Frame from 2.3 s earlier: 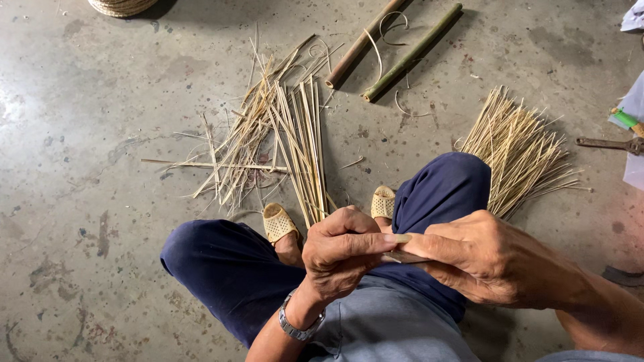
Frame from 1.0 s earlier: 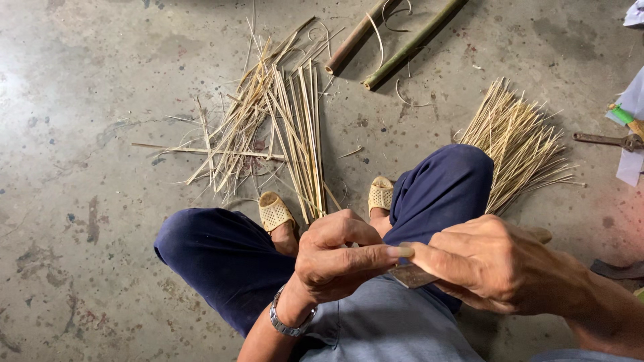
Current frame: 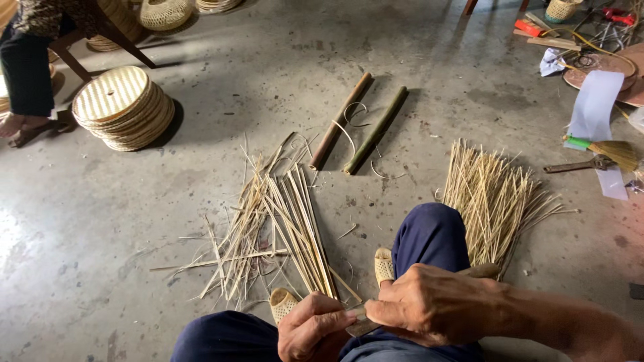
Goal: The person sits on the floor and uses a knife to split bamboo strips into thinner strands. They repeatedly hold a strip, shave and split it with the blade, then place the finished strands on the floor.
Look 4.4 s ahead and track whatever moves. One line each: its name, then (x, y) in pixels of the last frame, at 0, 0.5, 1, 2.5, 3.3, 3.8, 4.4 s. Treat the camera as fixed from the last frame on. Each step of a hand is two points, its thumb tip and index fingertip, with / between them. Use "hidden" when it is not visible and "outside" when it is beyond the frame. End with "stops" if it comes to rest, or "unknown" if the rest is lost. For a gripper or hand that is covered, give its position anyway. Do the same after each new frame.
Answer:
knife with wooden handle: (366, 324) (367, 318) (363, 323) (381, 284) (392, 283) (391, 284) (389, 289)
thin bamboo strip: (357, 313) (360, 309) (356, 315) (357, 287) (369, 289) (394, 281) (411, 281)
left hand: (352, 321)/(351, 313) (360, 323)/(353, 311) (359, 329)/(349, 318) (352, 293)/(343, 282) (355, 298)/(347, 287) (363, 303)/(350, 272) (358, 302)/(351, 288)
right hand: (384, 330)/(384, 317) (386, 327)/(394, 314) (392, 330)/(388, 318) (378, 303)/(371, 280) (389, 301)/(372, 279) (387, 302)/(375, 285) (387, 307)/(371, 285)

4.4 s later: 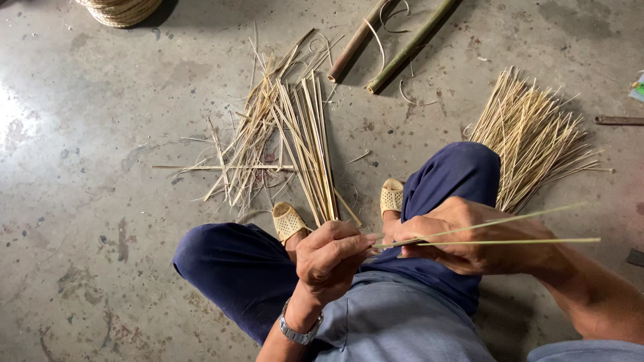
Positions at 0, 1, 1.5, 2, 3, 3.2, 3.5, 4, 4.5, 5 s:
knife with wooden handle: (415, 242) (399, 223) (395, 232) (409, 225) (402, 230) (400, 232) (394, 232) (407, 223) (391, 231) (404, 218)
thin bamboo strip: (443, 237) (461, 212) (462, 225) (468, 216) (469, 218) (469, 218) (464, 220) (470, 213) (448, 218) (462, 201)
left hand: (376, 250)/(372, 236) (370, 233)/(356, 205) (378, 239)/(372, 227) (358, 242)/(354, 230) (364, 246)/(362, 236) (371, 244)/(370, 236) (382, 241)/(379, 232) (355, 240)/(355, 229) (375, 241)/(372, 231) (357, 244)/(356, 233)
right hand: (410, 261)/(394, 236) (400, 243)/(378, 216) (397, 251)/(388, 233) (409, 238)/(396, 224) (406, 246)/(393, 231) (401, 251)/(393, 235) (394, 249)/(382, 229) (412, 240)/(392, 221) (395, 250)/(377, 229) (405, 237)/(382, 207)

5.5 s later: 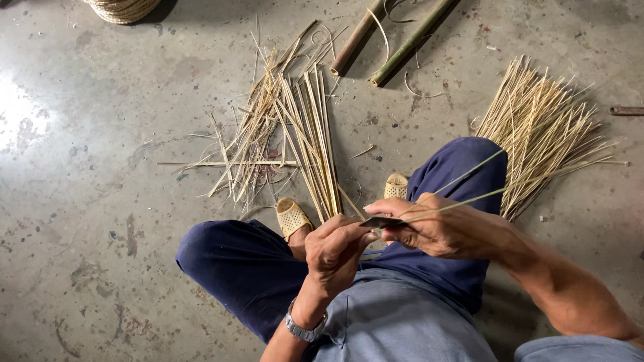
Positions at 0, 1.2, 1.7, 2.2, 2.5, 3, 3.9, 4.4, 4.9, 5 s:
knife with wooden handle: (387, 222) (376, 219) (439, 251) (411, 212) (404, 210) (408, 206) (438, 216) (539, 215) (512, 253) (504, 256)
thin bamboo strip: (443, 206) (396, 140) (341, 138) (315, 125) (304, 113) (334, 115) (356, 89) (546, 110) (533, 163) (531, 167)
left hand: (375, 235)/(371, 226) (389, 193)/(396, 175) (338, 145)/(344, 139) (335, 144)/(336, 134) (332, 145)/(334, 133) (325, 142)/(326, 125) (333, 150)/(341, 146) (319, 191)/(322, 194) (316, 201)/(318, 203) (316, 203)/(318, 204)
right hand: (389, 240)/(370, 210) (376, 235)/(357, 227) (382, 274)/(388, 265) (382, 211)/(376, 205) (375, 208)/(370, 207) (377, 198)/(381, 204) (410, 194)/(407, 197) (530, 181)/(526, 190) (517, 218)/(512, 230) (512, 220)/(508, 232)

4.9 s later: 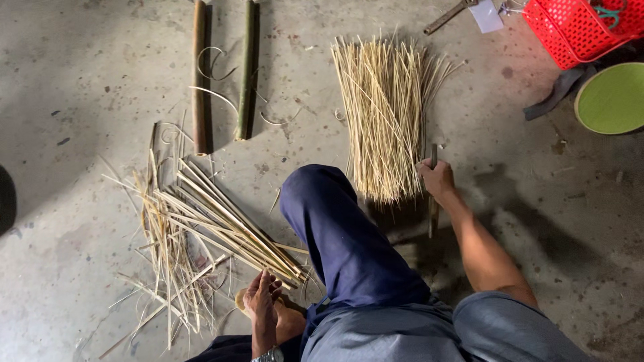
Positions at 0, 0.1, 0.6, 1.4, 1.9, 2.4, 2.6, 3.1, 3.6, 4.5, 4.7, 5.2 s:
knife with wooden handle: (434, 191) (431, 197) (435, 224) (336, 228) (338, 239) (330, 246) (334, 246) (321, 255) (301, 273) (310, 239) (296, 244) (297, 250)
green bamboo strip: hidden hidden hidden (240, 221) (244, 209) (251, 210) (241, 210) (222, 227) (196, 258) (291, 219) (277, 229) (281, 253)
left hand: (265, 272)/(268, 270) (266, 273)/(269, 271) (273, 275)/(277, 274) (280, 248)/(277, 256) (289, 248)/(281, 251) (296, 234)/(298, 237) (286, 235)/(289, 237) (256, 253)/(258, 246) (147, 274)/(127, 255) (263, 262)/(242, 246) (269, 275)/(227, 262) (275, 272)/(246, 267)
right hand: (416, 163)/(420, 174) (415, 166)/(420, 177) (407, 183)/(420, 183) (316, 225)/(306, 226) (322, 243)/(314, 249) (306, 245)/(300, 248) (306, 239)/(299, 243) (291, 261)/(287, 258) (277, 288)/(273, 276) (279, 243)/(278, 235) (285, 249)/(282, 242) (275, 260)/(275, 254)

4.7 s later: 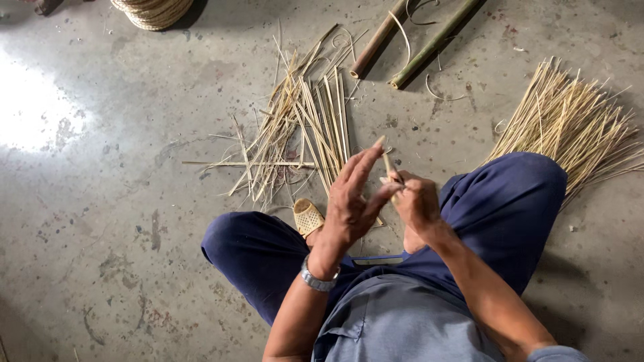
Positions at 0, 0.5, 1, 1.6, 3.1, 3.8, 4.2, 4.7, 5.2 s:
knife with wooden handle: (401, 189) (413, 192) (431, 196) (410, 216) (383, 211) (374, 220) stops
green bamboo strip: (388, 166) (385, 185) (366, 184) (354, 195) (365, 198) (364, 209) (362, 206) stops
left hand: (391, 189)/(374, 151) (393, 192)/(381, 167) (365, 185)/(364, 169) (360, 193)/(353, 180) (370, 199)/(367, 185) (366, 202)/(367, 188) (368, 202)/(370, 186) (368, 205)/(371, 193) (366, 206)/(370, 193)
right hand: (389, 185)/(390, 178) (371, 188)/(372, 184) (404, 180)/(391, 174) (389, 184)/(371, 188) (380, 225)/(374, 191) (378, 239)/(375, 201) (379, 241)/(375, 202) (376, 237)/(372, 196) (375, 236)/(372, 199)

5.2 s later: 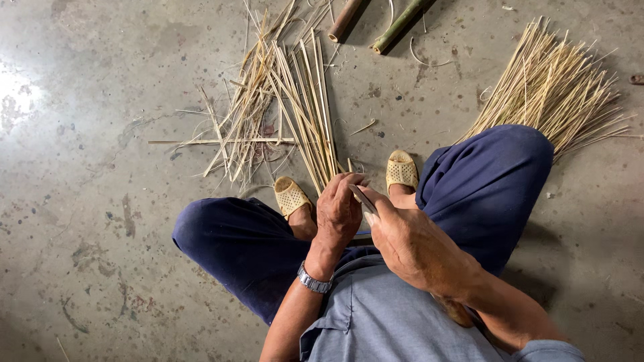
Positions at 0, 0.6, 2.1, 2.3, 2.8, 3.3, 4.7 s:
knife with wooden handle: (369, 206) (369, 206) (375, 180) (376, 180) (387, 178) (395, 179) (408, 216)
green bamboo strip: (352, 188) (353, 189) (360, 166) (361, 165) (370, 164) (373, 162) (384, 152)
left hand: (357, 189)/(361, 176) (358, 188)/(362, 176) (361, 167)/(362, 147) (360, 166)/(364, 152) (366, 167)/(367, 157) (367, 167)/(370, 155) (380, 158)/(357, 120)
right hand: (368, 226)/(365, 186) (369, 226)/(363, 184) (376, 206)/(375, 164) (379, 206)/(381, 162) (381, 192)/(383, 149) (385, 206)/(392, 146) (389, 180)/(379, 151)

